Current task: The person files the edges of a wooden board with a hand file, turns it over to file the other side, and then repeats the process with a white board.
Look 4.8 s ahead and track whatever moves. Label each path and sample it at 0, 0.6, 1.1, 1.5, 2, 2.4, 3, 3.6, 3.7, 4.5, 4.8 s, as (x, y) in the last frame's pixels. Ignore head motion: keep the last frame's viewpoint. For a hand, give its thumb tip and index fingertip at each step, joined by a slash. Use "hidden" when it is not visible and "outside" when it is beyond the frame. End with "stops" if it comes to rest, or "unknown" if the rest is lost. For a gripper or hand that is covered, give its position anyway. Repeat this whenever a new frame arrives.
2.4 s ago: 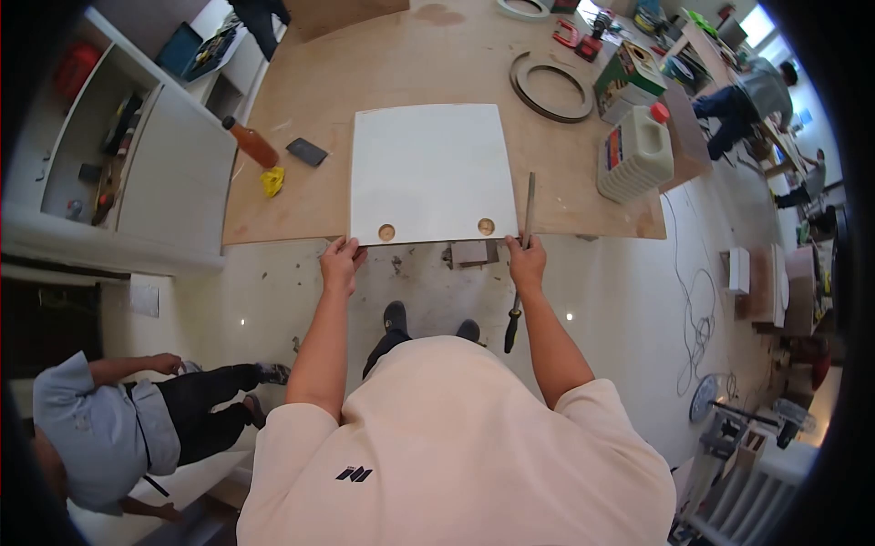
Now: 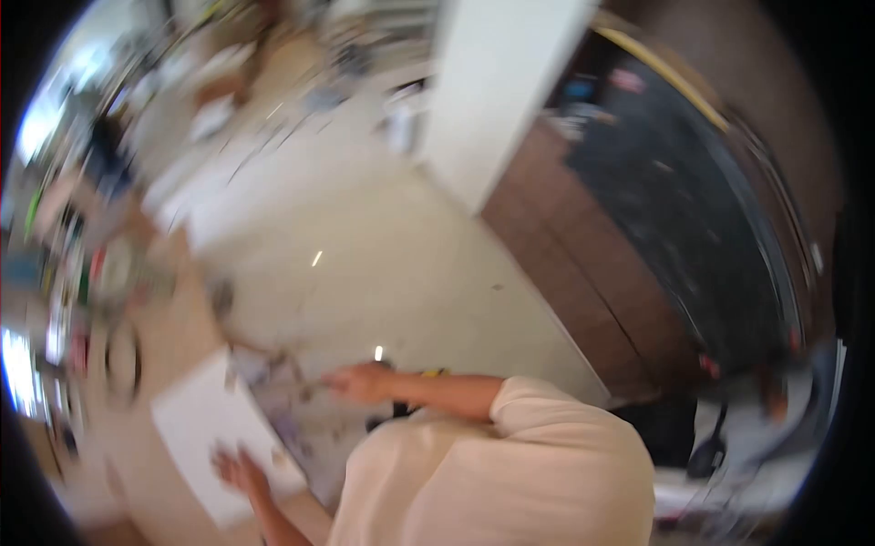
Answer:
white board with two round holes: (223, 431) (224, 450) stops
metal hand file: (312, 384) (320, 458) (324, 466) (327, 473) (293, 478) (299, 478) (304, 468) (321, 461) (285, 458) (299, 461) (320, 470)
left hand: (245, 453)/(234, 443) (236, 479)/(217, 476) (236, 486)/(218, 479) stops
right hand: (332, 395)/(323, 378) (351, 454)/(332, 452) (353, 462)/(336, 460) (355, 469)/(337, 468) (329, 475)/(312, 474) (335, 478)/(318, 476) (338, 468)/(321, 466) (345, 460)/(327, 457) (318, 455)/(302, 451) (329, 459)/(312, 457) (345, 468)/(329, 465)

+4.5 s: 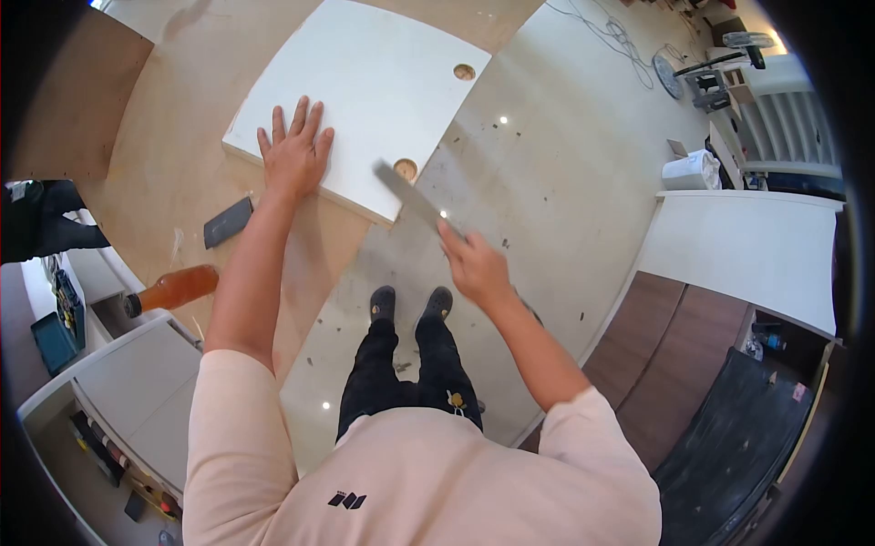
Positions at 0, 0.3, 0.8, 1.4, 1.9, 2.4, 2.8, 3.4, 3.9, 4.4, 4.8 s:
metal hand file: (421, 205) (424, 238) (394, 194) (416, 238) (384, 188) (405, 156) (422, 180) (438, 156) (459, 187) (470, 144) (566, 36)
right hand: (445, 245)/(439, 221) (447, 270)/(440, 248) (424, 240)/(415, 217) (436, 269)/(429, 247) (412, 234)/(405, 211) (427, 208)/(425, 181) (447, 220)/(441, 195) (469, 199)/(461, 178) (479, 214)/(470, 193) (489, 193)/(490, 158) (555, 84)/(568, 53)

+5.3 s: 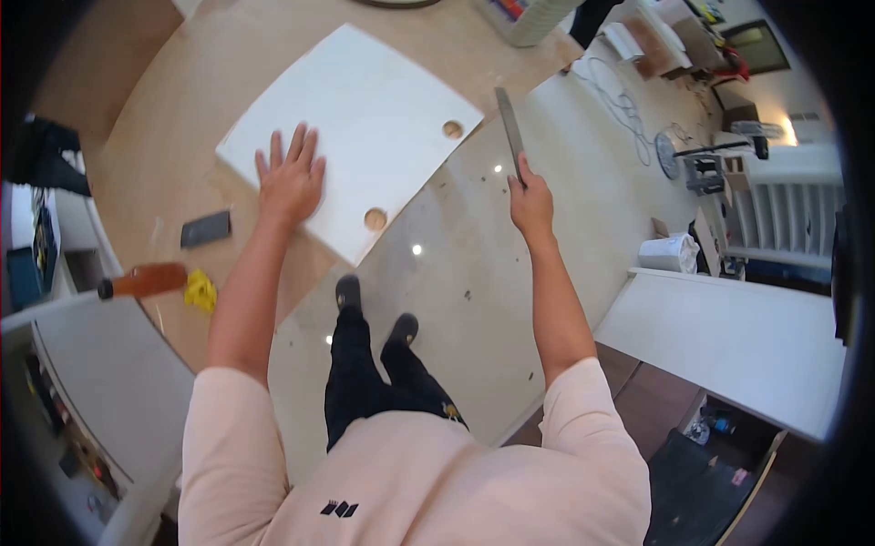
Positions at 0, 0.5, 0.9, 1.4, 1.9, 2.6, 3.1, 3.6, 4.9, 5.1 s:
metal hand file: (515, 141) (395, 231) (394, 231) (383, 206) (390, 270) (361, 260) (410, 256) (396, 248) (429, 238) (418, 156)
left hand: (318, 161)/(310, 131) (320, 160)/(311, 131) (317, 162)/(312, 133) (309, 164)/(312, 139) (307, 164)/(312, 139) (302, 161)/(310, 141) (316, 155)/(305, 130) (317, 157)/(309, 131) (336, 146)/(315, 121) (337, 147)/(316, 121)
right hand: (507, 182)/(512, 159) (418, 272)/(409, 248) (417, 270)/(411, 249) (408, 257)/(400, 230) (409, 295)/(400, 273) (390, 300)/(379, 276) (426, 296)/(422, 272) (414, 279)/(406, 257) (445, 271)/(440, 249) (432, 205)/(429, 182)

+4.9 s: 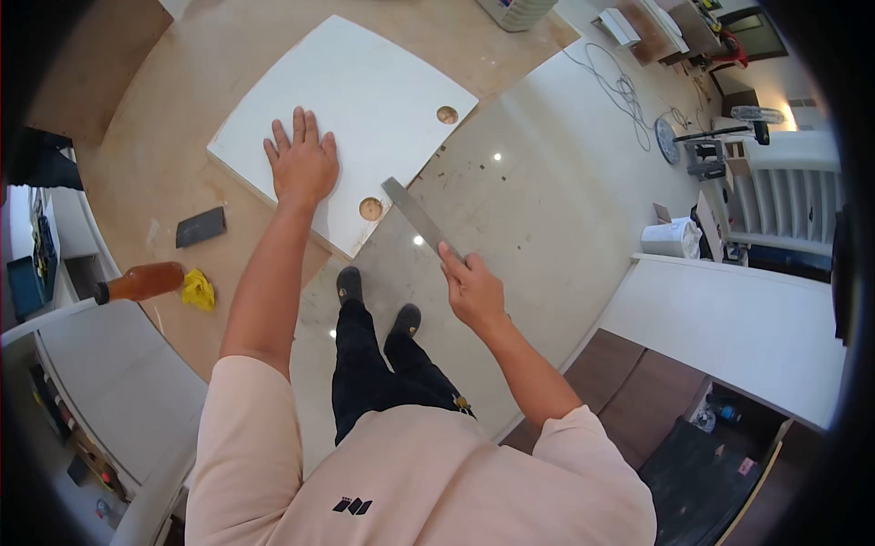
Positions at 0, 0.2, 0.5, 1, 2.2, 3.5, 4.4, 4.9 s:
white board with two round holes: (346, 127) (346, 127) (348, 125) (351, 119) (383, 138) (354, 154) (337, 134) (338, 136)
metal hand file: (425, 227) (411, 143) (466, 218) (523, 203) (438, 153) (401, 354) (395, 278) (410, 260)
left hand: (327, 137)/(306, 113) (328, 138)/(307, 113) (328, 141)/(309, 114) (437, 163)/(433, 127) (482, 195)/(448, 175) (438, 367)/(411, 367) (430, 310)/(397, 297) (438, 285)/(411, 268)
right hand: (443, 259)/(436, 237) (427, 193)/(423, 169) (468, 257)/(477, 229) (522, 239)/(537, 209) (480, 197)/(449, 169) (371, 263)/(355, 256) (391, 76)/(420, 60) (398, 73)/(418, 69)

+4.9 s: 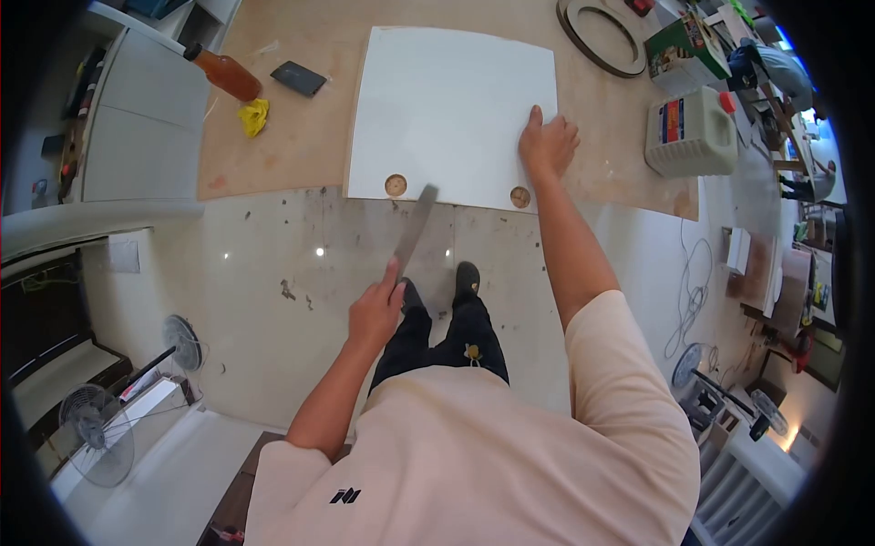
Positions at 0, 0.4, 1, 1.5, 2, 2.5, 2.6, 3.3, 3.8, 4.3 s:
metal hand file: (407, 243) (414, 223) (421, 199) (446, 170) (428, 189) (376, 215) (391, 208) (490, 184) (492, 182) (464, 213)
left hand: (408, 281)/(402, 249) (413, 266)/(405, 233) (417, 250)/(409, 217) (433, 224)/(427, 189) (420, 240)/(411, 207) (386, 256)/(376, 225) (399, 252)/(391, 220) (475, 241)/(473, 206) (477, 239)/(472, 205) (460, 264)/(451, 231)

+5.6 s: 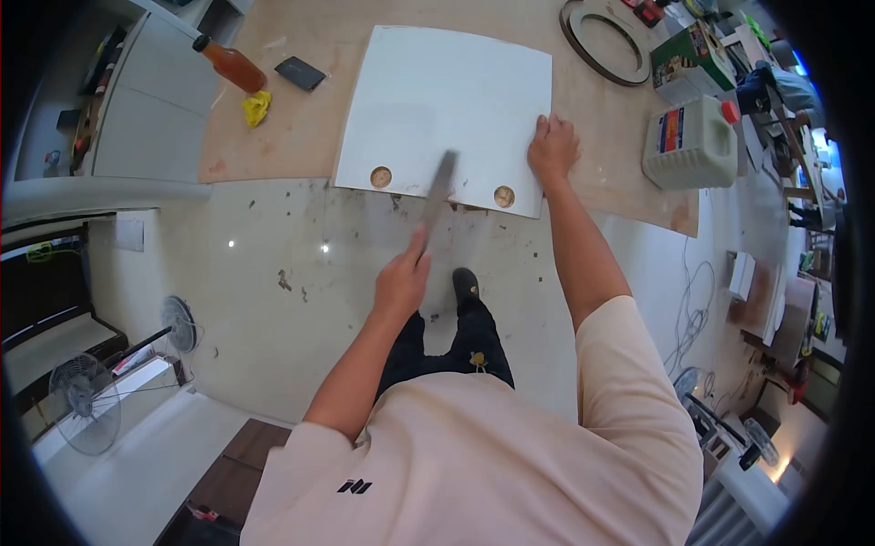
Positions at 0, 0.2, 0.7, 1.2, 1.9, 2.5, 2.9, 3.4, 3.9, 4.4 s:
white board with two round holes: (447, 116) (448, 116) (446, 115) (445, 118) (445, 118) (458, 126) (432, 121) stops
metal hand file: (429, 212) (433, 190) (455, 173) (474, 206) (449, 245) (459, 267) (450, 268) (457, 253) (466, 247) (506, 222)
left hand: (428, 251)/(422, 218) (427, 244)/(420, 210) (440, 228)/(435, 192) (468, 256)/(460, 222) (456, 286)/(447, 255) (461, 311)/(452, 284) (452, 314)/(440, 288) (461, 293)/(452, 265) (479, 282)/(465, 254) (509, 268)/(500, 240)
right hand: (540, 119)/(546, 118) (540, 120)/(548, 116) (541, 120)/(549, 115) (531, 115)/(543, 95) (520, 97)/(525, 76) (493, 121)/(519, 79) (481, 127)/(511, 94) (496, 92)/(508, 40) (492, 94)/(510, 55) (491, 95)/(514, 66)

